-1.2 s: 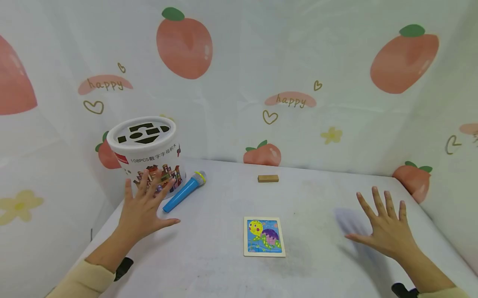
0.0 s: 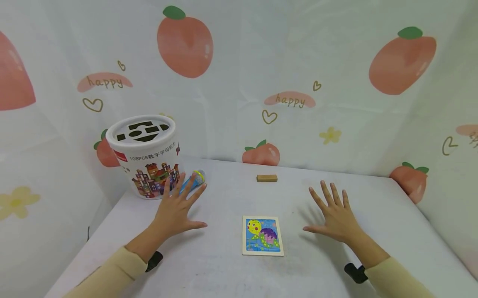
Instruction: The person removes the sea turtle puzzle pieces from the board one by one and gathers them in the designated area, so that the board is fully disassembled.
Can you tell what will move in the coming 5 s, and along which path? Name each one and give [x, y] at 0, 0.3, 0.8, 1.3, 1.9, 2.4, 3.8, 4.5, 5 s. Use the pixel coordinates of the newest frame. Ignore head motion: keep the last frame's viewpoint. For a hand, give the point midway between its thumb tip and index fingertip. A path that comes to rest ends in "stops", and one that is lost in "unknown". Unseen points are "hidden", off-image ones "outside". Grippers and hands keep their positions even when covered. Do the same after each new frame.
left hand: [202, 207] [215, 212] [237, 223] [246, 227] [248, 234] [247, 236] unknown
right hand: [306, 210] [293, 208] [273, 205] [255, 208] [247, 225] stops

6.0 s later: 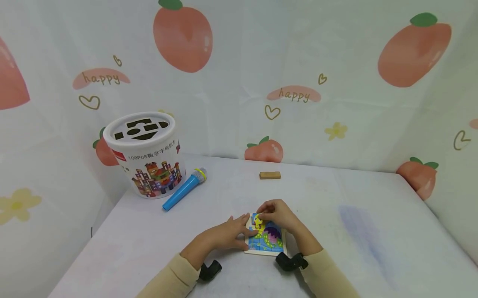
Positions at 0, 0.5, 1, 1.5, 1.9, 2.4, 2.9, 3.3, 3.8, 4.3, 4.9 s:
blue corner puzzle piece with yellow turtle head: [258, 220] [282, 214] [296, 215] stops
right hand: [256, 217] [283, 210] [296, 212] [294, 215] [295, 216] [292, 220] [289, 212] [268, 216] [262, 222] stops

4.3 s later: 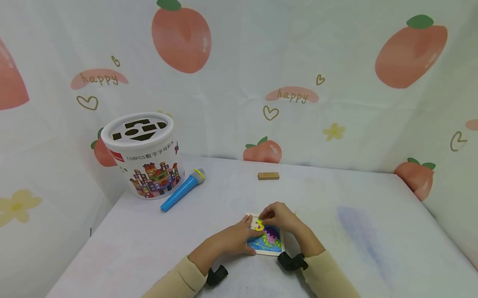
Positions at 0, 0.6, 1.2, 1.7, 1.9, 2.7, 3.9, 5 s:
blue and yellow edge puzzle piece with turtle face: [261, 223] [261, 224] [261, 222] [263, 221] [263, 222] [290, 219] [307, 219] [307, 219]
right hand: [259, 222] [259, 222] [261, 220] [265, 221] [265, 220] [291, 217] [312, 216] [308, 222]

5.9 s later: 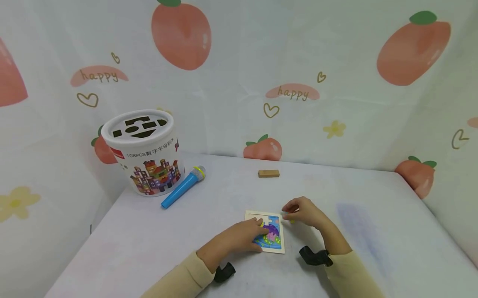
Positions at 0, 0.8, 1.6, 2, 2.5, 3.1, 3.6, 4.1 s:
blue corner puzzle piece with purple tab: [274, 221] [274, 221] [274, 222] [274, 221] [274, 220] [289, 219] [312, 217] [322, 217]
right hand: [281, 216] [270, 221] [270, 220] [270, 217] [272, 219] [288, 215] [310, 213] [321, 213]

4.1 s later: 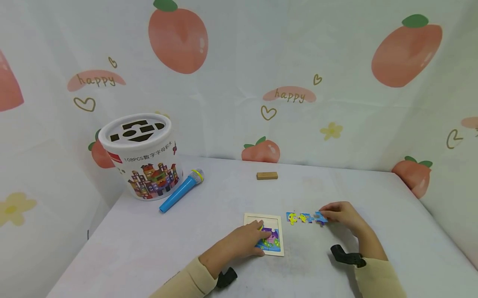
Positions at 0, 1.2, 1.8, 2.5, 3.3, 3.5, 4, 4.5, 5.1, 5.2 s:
left hand: [267, 249] [267, 249] [267, 248] [267, 247] [249, 228] [249, 229] unknown
right hand: [319, 214] [320, 224] [321, 224] [316, 212] [260, 223] [254, 230] [252, 233] [252, 231] stops

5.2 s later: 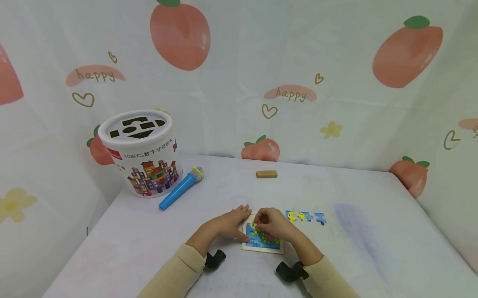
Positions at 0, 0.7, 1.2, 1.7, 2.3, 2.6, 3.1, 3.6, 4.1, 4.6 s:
blue edge puzzle piece with turtle neck and flipper: [253, 230] [253, 230] [257, 229] [276, 226] [291, 229] [294, 231] [294, 230] [294, 230] [294, 230] hidden
right hand: [253, 227] [251, 228] [257, 227] [275, 225] [292, 227] [294, 229] [296, 233] [296, 234] [295, 232] [273, 225]

